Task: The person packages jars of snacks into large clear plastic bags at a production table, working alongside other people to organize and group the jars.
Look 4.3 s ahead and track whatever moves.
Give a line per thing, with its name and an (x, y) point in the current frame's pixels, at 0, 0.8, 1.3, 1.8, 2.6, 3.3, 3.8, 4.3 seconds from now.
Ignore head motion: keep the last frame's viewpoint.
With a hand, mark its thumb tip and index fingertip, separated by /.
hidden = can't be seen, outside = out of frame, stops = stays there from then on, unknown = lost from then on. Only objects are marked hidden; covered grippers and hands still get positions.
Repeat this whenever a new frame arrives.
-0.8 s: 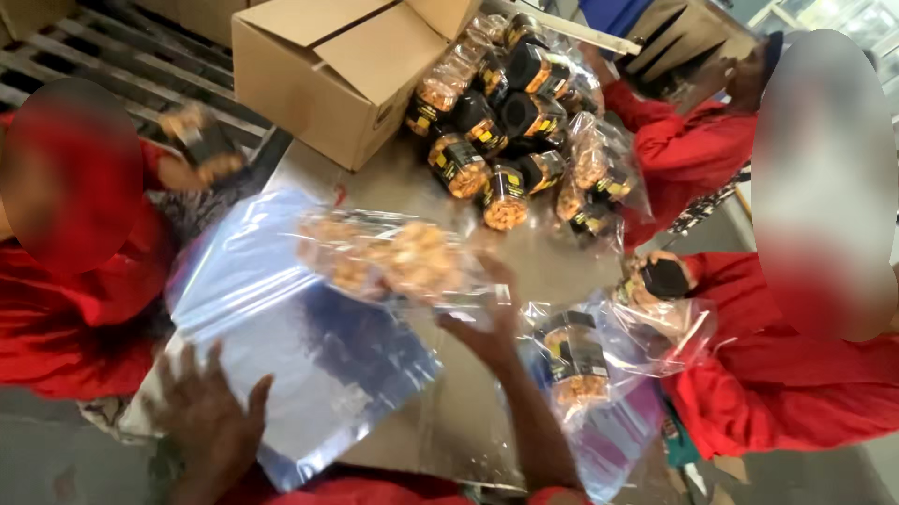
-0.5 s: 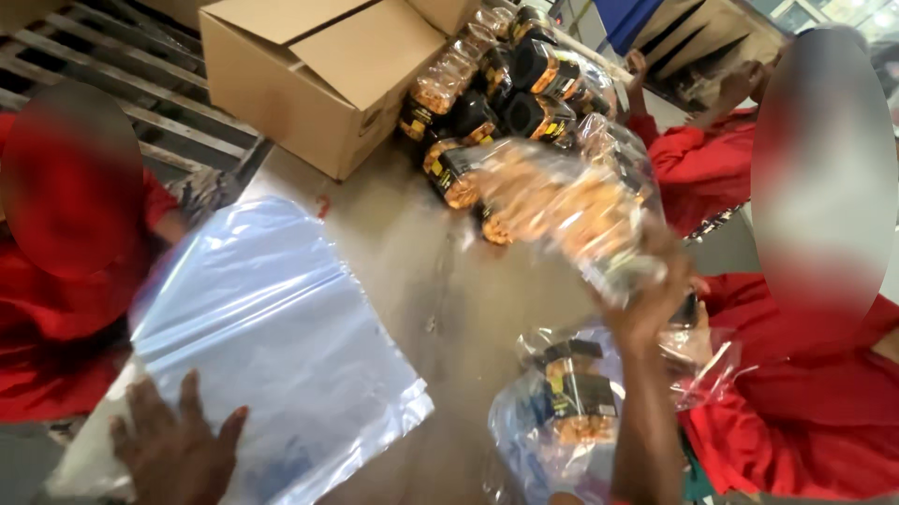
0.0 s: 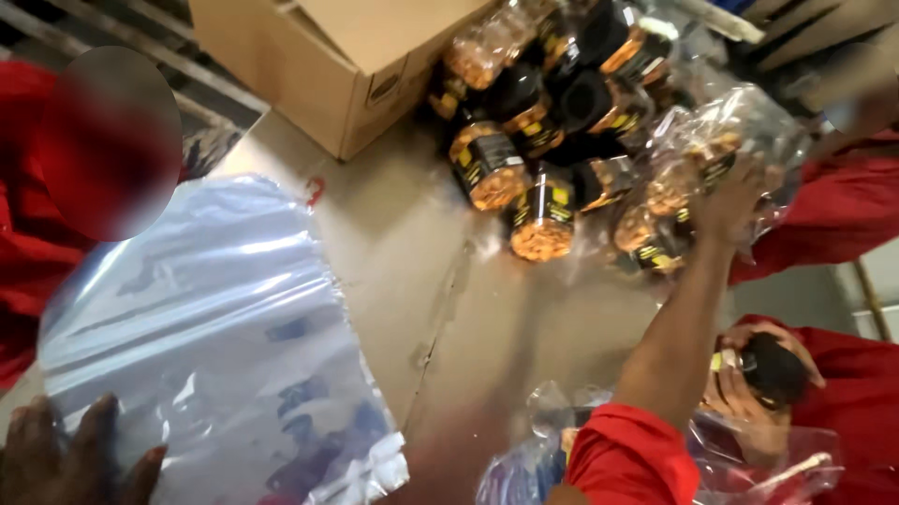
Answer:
clear plastic bag of snack jars: (716, 151) (686, 216) stops
black-lidded snack jar: (489, 164) (489, 164) (445, 316) (455, 416) stops
black-lidded snack jar: (527, 112) (527, 112) (527, 112) (428, 172) (418, 322) outside outside outside
black-lidded snack jar: (542, 215) (542, 215) (570, 346) (569, 373) stops
left hand: (150, 453)/(100, 408) (169, 465)/(114, 418) (155, 475)/(102, 431) (153, 470)/(107, 422) (149, 455)/(99, 412) outside/(316, 498) outside/(342, 465) outside/(366, 444)
right hand: (691, 172)/(749, 159) (483, 128)/(511, 86) (475, 256)/(477, 245) (426, 201)/(437, 160) (489, 342)/(475, 315) outside/(462, 441) outside/(447, 494) outside

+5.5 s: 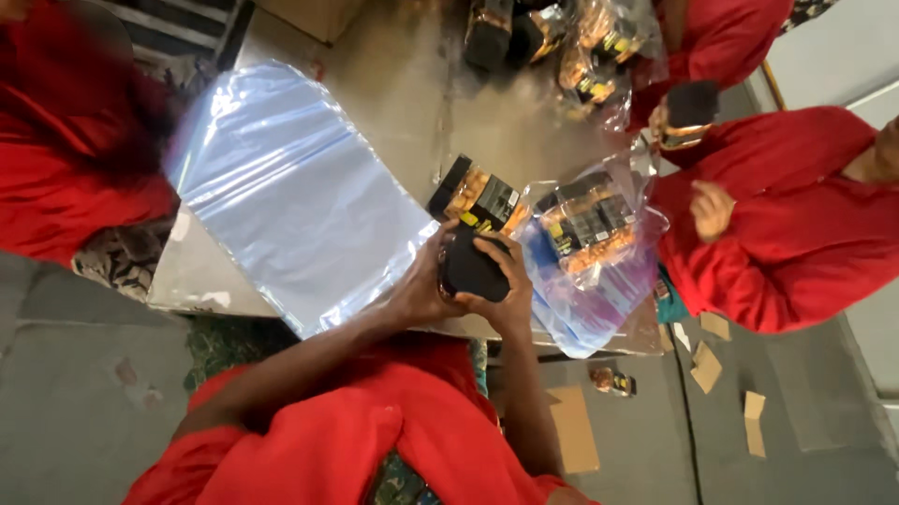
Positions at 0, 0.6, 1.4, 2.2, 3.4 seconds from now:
left hand: (475, 308)/(451, 221) (456, 319)/(473, 228) (479, 300)/(458, 235) (485, 295)/(464, 221) (477, 307)/(483, 219)
right hand: (451, 296)/(478, 242) (463, 326)/(462, 250) (444, 294)/(462, 235) (457, 293)/(488, 231) (461, 308)/(491, 252)

